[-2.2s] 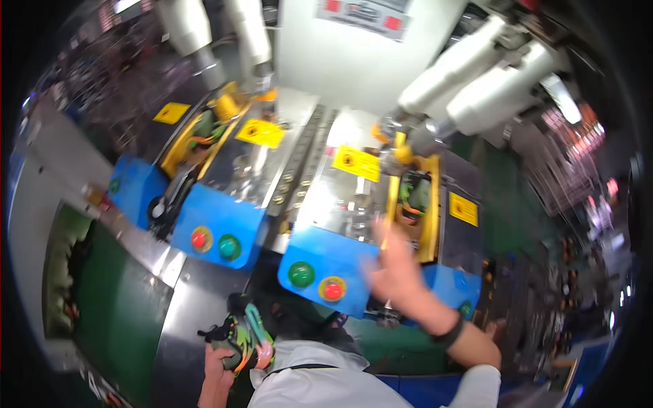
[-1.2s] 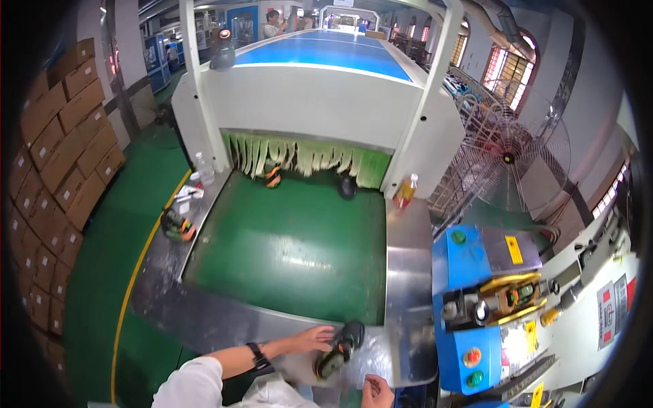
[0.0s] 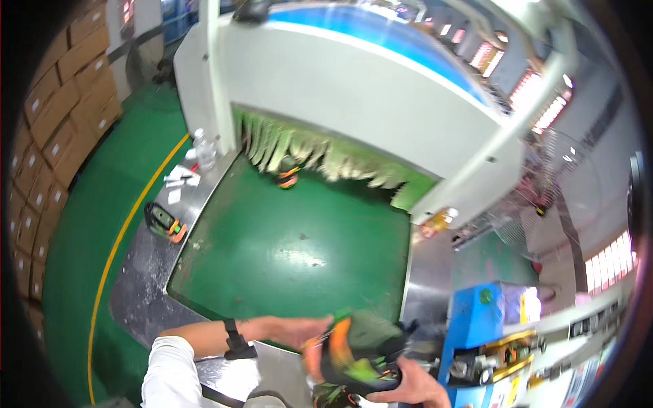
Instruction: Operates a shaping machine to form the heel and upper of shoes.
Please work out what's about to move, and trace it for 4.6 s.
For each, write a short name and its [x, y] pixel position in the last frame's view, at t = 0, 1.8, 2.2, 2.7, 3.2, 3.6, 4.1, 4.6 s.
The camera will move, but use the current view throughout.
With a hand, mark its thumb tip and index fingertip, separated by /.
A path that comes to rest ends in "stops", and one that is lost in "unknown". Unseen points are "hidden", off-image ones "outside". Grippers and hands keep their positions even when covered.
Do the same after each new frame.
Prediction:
black and green shoe with orange trim: [335, 398] [335, 398] [335, 398] [335, 398] [335, 398] [335, 398] [349, 384] outside
black and green shoe with orange trim: [515, 352] [475, 305] [365, 322] [403, 351] outside [312, 375] [318, 366] outside
black and green shoe with orange trim: [357, 352] [525, 360] [516, 354] [528, 347] [527, 365] stops
left hand: [333, 320]/[340, 339] [452, 310]/[467, 295] [346, 326]/[350, 325] [381, 361]/[388, 352] outside/[400, 403] [295, 394]/[295, 372] [296, 386]/[310, 358] outside
right hand: [372, 395]/[375, 362] [517, 374]/[515, 371] [521, 357]/[522, 359] [510, 360]/[518, 359] outside outside [324, 397]/[340, 387] outside

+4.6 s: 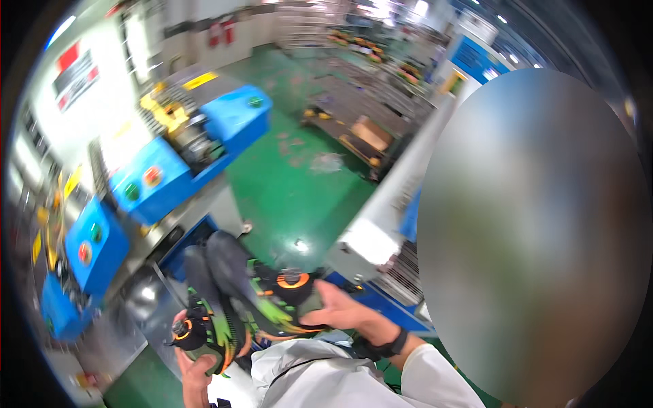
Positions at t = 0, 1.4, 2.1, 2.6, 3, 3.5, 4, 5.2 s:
black and green shoe with orange trim: hidden hidden hidden hidden [152, 100] [170, 102] [171, 101] [181, 284]
black and green shoe with orange trim: outside outside outside [140, 395] [148, 267] [252, 99] [253, 104] [158, 97]
left hand: [215, 364]/[191, 315] outside outside outside [152, 290]/[142, 280] [177, 113]/[167, 115] [166, 123]/[161, 120] [187, 305]/[177, 300]
right hand: [308, 325]/[296, 290] [179, 382]/[175, 379] outside [148, 388]/[140, 374] [177, 257]/[168, 253] [262, 104]/[256, 100] [258, 96]/[255, 94] [167, 124]/[163, 105]

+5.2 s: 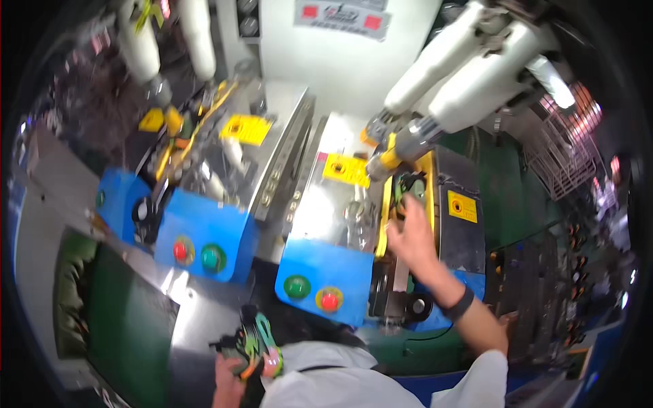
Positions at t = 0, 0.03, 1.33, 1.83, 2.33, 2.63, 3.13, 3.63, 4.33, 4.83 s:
black and green shoe with orange trim: [253, 347] [253, 346] [195, 343] [198, 342] [199, 347] [199, 347] [199, 347] [199, 347] [201, 348] outside
black and green shoe with orange trim: [179, 150] [179, 150] [179, 150] [179, 150] [179, 150] [202, 152] [125, 197] [150, 381] [165, 366] outside
left hand: [240, 363]/[237, 341] [239, 362]/[236, 341] [200, 349]/[180, 337] [189, 339]/[183, 335] [154, 233]/[133, 212] [203, 153]/[203, 135] [125, 223]/[126, 194] [170, 399]/[157, 393] [179, 382]/[172, 366] outside
right hand: [392, 221]/[409, 194] [371, 235]/[386, 205] [253, 373]/[252, 358] [270, 367]/[267, 354] [317, 342]/[319, 331] [313, 346]/[317, 341] [306, 320]/[311, 312] [281, 357]/[275, 347] [201, 368]/[199, 344] outside

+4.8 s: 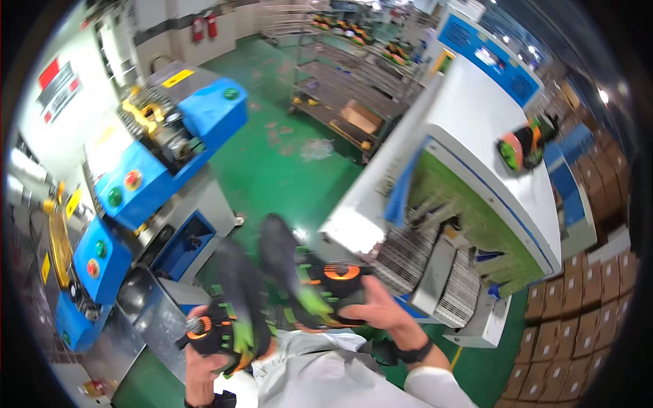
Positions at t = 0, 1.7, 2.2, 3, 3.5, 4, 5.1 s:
black and green shoe with orange trim: outside outside outside [163, 383] [107, 321] [136, 170] [239, 94]
left hand: [227, 362]/[208, 307] outside outside outside [115, 340]/[107, 328] [144, 187]/[120, 188] [151, 107]/[148, 106]

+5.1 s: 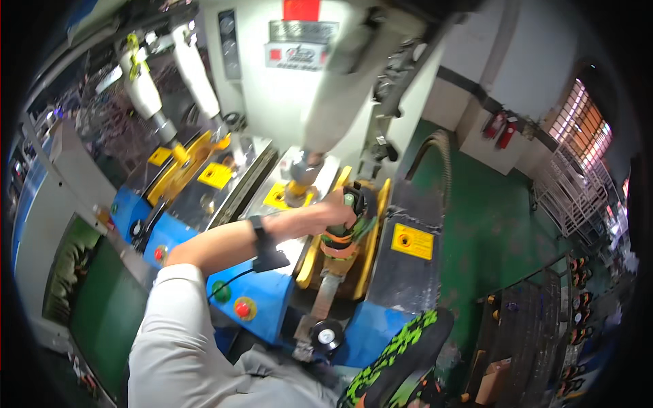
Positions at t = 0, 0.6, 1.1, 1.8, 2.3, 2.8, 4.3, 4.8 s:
black and green shoe with orange trim: [345, 222] [176, 361] [190, 346] [163, 354] [150, 342] stops
black and green shoe with orange trim: [400, 365] [350, 224] [341, 224] [335, 228] [335, 228] [335, 228] [335, 228] hidden
black and green shoe with orange trim: [97, 259] [97, 259] [97, 259] [97, 259] [97, 259] [97, 259] [175, 297] [196, 169]
left hand: [341, 220]/[343, 207] [170, 385]/[168, 375] [182, 357]/[185, 351] [165, 371]/[158, 358] [153, 349]/[150, 339] [117, 358]/[110, 355] [157, 305]/[166, 299] [188, 309]/[183, 301]
right hand: [419, 345]/[422, 329] [349, 224]/[365, 218] [341, 227]/[358, 216] [182, 365]/[182, 348] [144, 352]/[146, 345] [86, 271]/[80, 262] [161, 308]/[166, 297] [188, 164]/[193, 164]

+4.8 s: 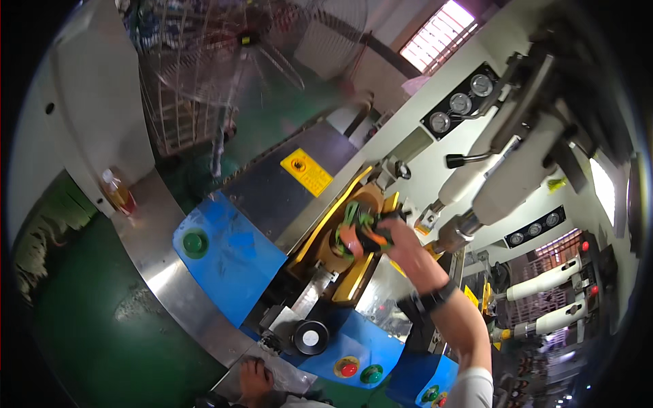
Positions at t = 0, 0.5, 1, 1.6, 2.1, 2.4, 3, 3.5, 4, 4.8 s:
black and green shoe with orange trim: [362, 231] [339, 228] [337, 228] [337, 228] [337, 228] hidden hidden hidden hidden hidden
black and green shoe with orange trim: hidden hidden hidden hidden hidden hidden hidden [27, 273] [124, 401] outside
left hand: [264, 372]/[258, 362] [262, 376]/[256, 371] [262, 369]/[257, 364] [262, 407]/[246, 400] outside/[193, 395] outside outside [102, 389]/[91, 382] [104, 395]/[97, 390] outside
right hand: [367, 227]/[366, 225] [345, 226]/[360, 216] [333, 243]/[344, 235] outside/[338, 395] outside outside outside unknown

